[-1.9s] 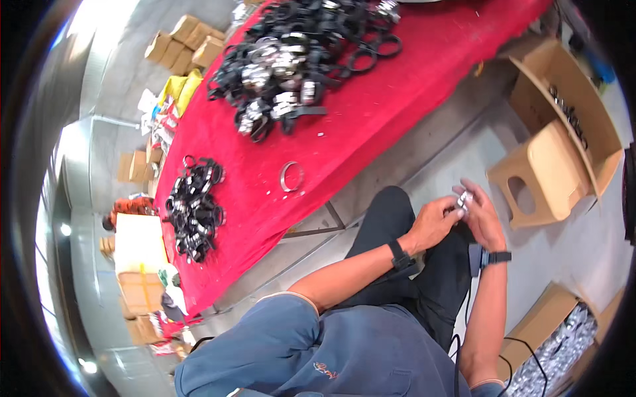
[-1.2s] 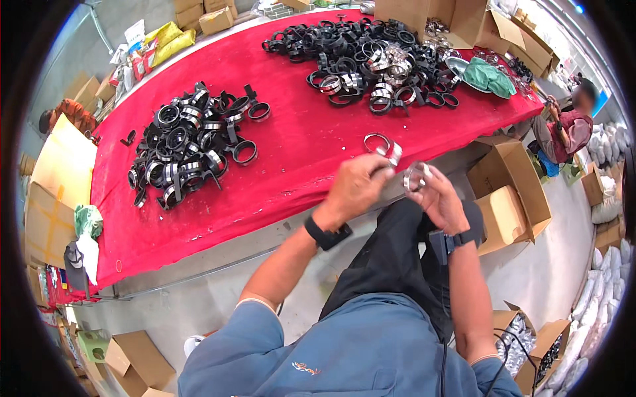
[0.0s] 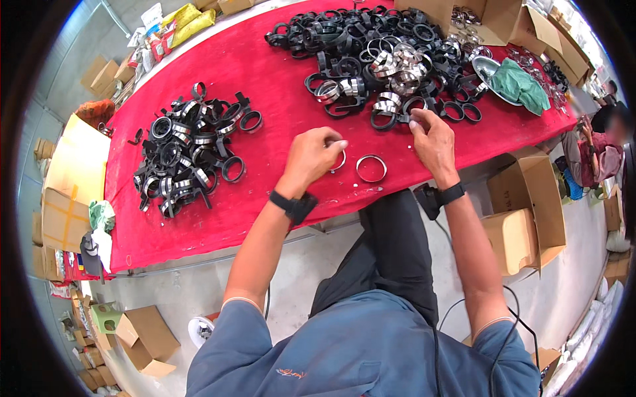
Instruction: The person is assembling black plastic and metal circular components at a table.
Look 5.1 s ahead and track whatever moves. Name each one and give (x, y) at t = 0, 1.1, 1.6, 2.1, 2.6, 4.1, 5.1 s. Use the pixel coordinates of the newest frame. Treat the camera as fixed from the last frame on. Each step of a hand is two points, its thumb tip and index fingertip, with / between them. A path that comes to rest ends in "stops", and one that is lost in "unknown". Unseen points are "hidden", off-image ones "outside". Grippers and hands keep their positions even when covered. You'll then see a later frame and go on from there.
shiny metal ring: (335, 158) (330, 156) (327, 156) (375, 172) (392, 173) (408, 213) (413, 204)
black plastic ring with bracket: (384, 119) (336, 119) (286, 181) (294, 178) (330, 173) (367, 213) (370, 219)
left hand: (344, 148)/(335, 138) (353, 120)/(344, 129) (294, 199)/(272, 200) (297, 195)/(294, 166) (332, 188)/(326, 143) (363, 225)/(369, 179) (368, 230)/(376, 198)
right hand: (413, 123)/(415, 112) (376, 158)/(377, 152) (322, 166)/(331, 143) (413, 161)/(365, 140) (422, 165)/(379, 150) (423, 184)/(397, 189) (425, 215)/(414, 177)

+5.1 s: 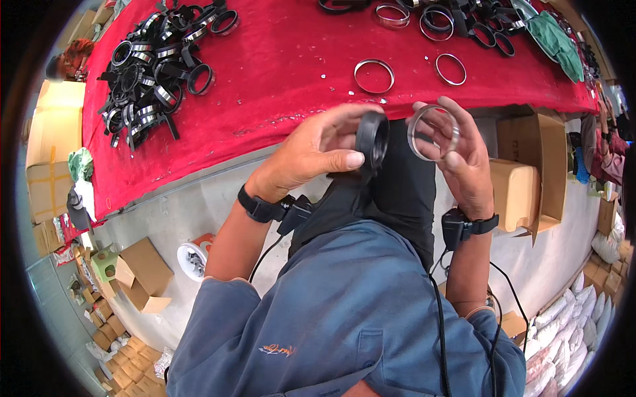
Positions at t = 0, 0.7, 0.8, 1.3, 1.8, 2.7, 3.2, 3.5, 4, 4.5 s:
shiny metal ring: (433, 133) (409, 149) (408, 150) (397, 151) (395, 153) (403, 134) (408, 134) (317, 60) hidden hidden
black plastic ring with bracket: (372, 142) (381, 147) (382, 148) (383, 151) (381, 153) (399, 141) (404, 143) (310, 60) hidden hidden
left hand: (368, 160)/(384, 114) (375, 182)/(384, 107) (374, 182)/(383, 106) (368, 181)/(383, 110) (360, 176)/(390, 116) (398, 105)/(376, 127) (403, 113)/(381, 136) (312, 73)/(294, 61) outside outside
right hand: (448, 153)/(438, 97) (409, 178)/(418, 115) (408, 177)/(416, 116) (390, 181)/(406, 118) (387, 183)/(401, 118) (419, 117)/(413, 128) (435, 100)/(421, 131) (436, 92)/(399, 94) (439, 124)/(417, 130) (418, 128)/(409, 134)

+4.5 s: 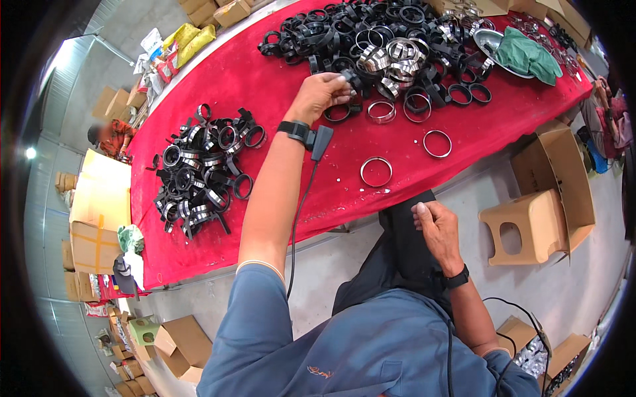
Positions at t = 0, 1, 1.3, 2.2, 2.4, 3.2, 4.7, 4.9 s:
shiny metal ring: (376, 172) (387, 158) (392, 149) (421, 206) (426, 213) (402, 214) stops
black plastic ring with bracket: (348, 81) (319, 181) (321, 179) (345, 208) (358, 215) (389, 216) (401, 216) (401, 218)
left hand: (343, 77)/(348, 78) (326, 193)/(313, 158) (328, 192)/(320, 156) (319, 224)/(333, 164) (344, 240)/(340, 170) (384, 244)/(379, 188) (410, 222)/(394, 210) (396, 207)/(388, 207)
right hand: (419, 204)/(415, 210) (389, 150)/(392, 148) (394, 151)/(395, 131) (457, 203)/(433, 159) (466, 219)/(438, 163) (406, 249)/(414, 192) (438, 194)/(413, 204) (420, 183)/(409, 203)

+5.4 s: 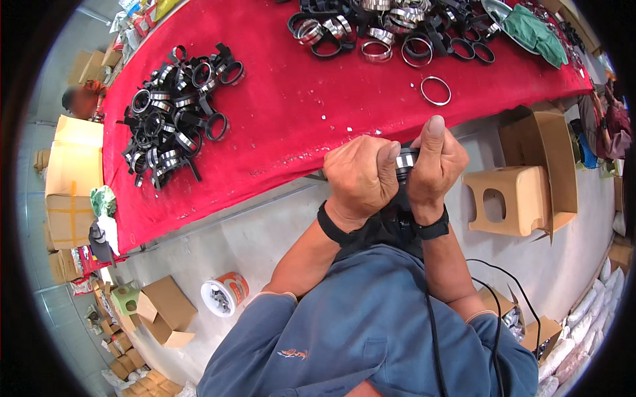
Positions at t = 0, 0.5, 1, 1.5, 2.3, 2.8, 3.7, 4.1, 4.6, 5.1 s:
shiny metal ring: (405, 162) (265, 98) hidden hidden hidden hidden hidden hidden hidden hidden
shiny metal ring: (435, 90) (435, 90) (435, 90) (435, 90) (435, 90) (432, 92) (435, 150) (423, 157) (410, 167) (395, 175)
black plastic ring with bracket: (404, 165) (258, 98) hidden hidden hidden hidden hidden hidden hidden hidden
black plastic ring with bracket: (326, 47) (326, 47) (326, 47) (335, 33) (368, 140) (351, 151) (352, 162) (361, 159) (375, 167) (379, 176)
left hand: (397, 140)/(388, 150) (252, 108)/(253, 86) (241, 52)/(229, 39) (339, 27)/(333, 26) (363, 154)/(359, 119) (350, 168)/(343, 124) (353, 190)/(344, 125) (369, 195)/(351, 117) (382, 210)/(365, 128) (376, 202)/(374, 148)
right hand: (435, 115)/(420, 147) (415, 106)/(396, 117) (409, 120)/(406, 130) (408, 137)/(407, 146) (378, 136)/(369, 127) (424, 95)/(445, 71) (471, 182)/(442, 101) (456, 180)/(436, 119) (417, 210)/(420, 130) (387, 214)/(401, 152)

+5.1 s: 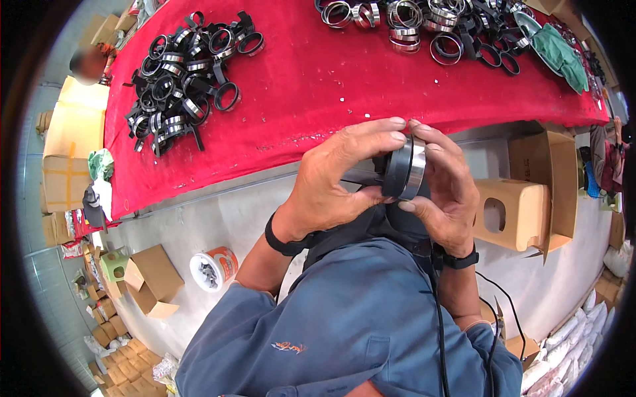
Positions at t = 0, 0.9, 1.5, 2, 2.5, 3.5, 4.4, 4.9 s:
shiny metal ring: (414, 169) (407, 152) (399, 153) (337, 110) (173, 30) hidden hidden hidden
shiny metal ring: (445, 50) (445, 50) (445, 50) (445, 50) (445, 50) (445, 50) (445, 50) (450, 64)
black plastic ring with bracket: (399, 167) (400, 148) (395, 151) (331, 109) (174, 32) hidden hidden hidden
black plastic ring with bracket: hidden hidden hidden hidden hidden outside (380, 116) (353, 126)
left hand: (389, 194)/(399, 137) (402, 180)/(392, 122) (412, 156)/(380, 145) (344, 111)/(317, 102) (182, 25)/(169, 21) outside (382, 137)/(375, 83) (352, 142)/(347, 95)
right hand: (401, 207)/(426, 145) (398, 179)/(422, 138) (433, 120)/(421, 142) (413, 104)/(398, 119) (440, 79)/(430, 90) (421, 76)/(425, 86) (406, 99)/(393, 101) (454, 67)/(459, 68)

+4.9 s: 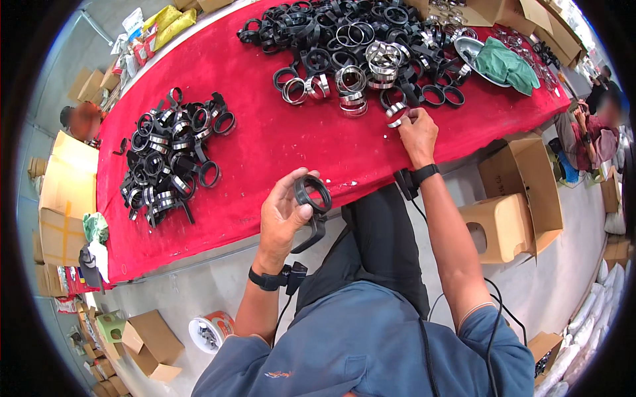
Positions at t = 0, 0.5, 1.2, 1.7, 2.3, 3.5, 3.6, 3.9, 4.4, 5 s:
shiny metal ring: (397, 115) (378, 185) (355, 198) (378, 206) (366, 212) (371, 216) (370, 210) (357, 204) (358, 196) hidden
black plastic ring with bracket: (312, 195) (349, 220) (350, 229) (340, 225) (346, 211) (371, 217) (371, 213) (360, 209) (359, 200) hidden
left hand: (312, 209)/(305, 168) (347, 234)/(352, 180) (353, 244)/(356, 200) (339, 246)/(343, 190) (351, 242)/(341, 181) (361, 247)/(362, 189) (363, 243)/(362, 190) (362, 201)/(346, 200) (360, 198)/(349, 199) (129, 116)/(118, 113)
right hand: (401, 117)/(407, 115) (365, 167)/(362, 160) (382, 231)/(363, 166) (397, 238)/(381, 171) (371, 247)/(374, 182) (398, 181)/(380, 195) (403, 181)/(386, 193) (383, 179)/(373, 196) (387, 164)/(374, 189) (386, 150)/(373, 162)

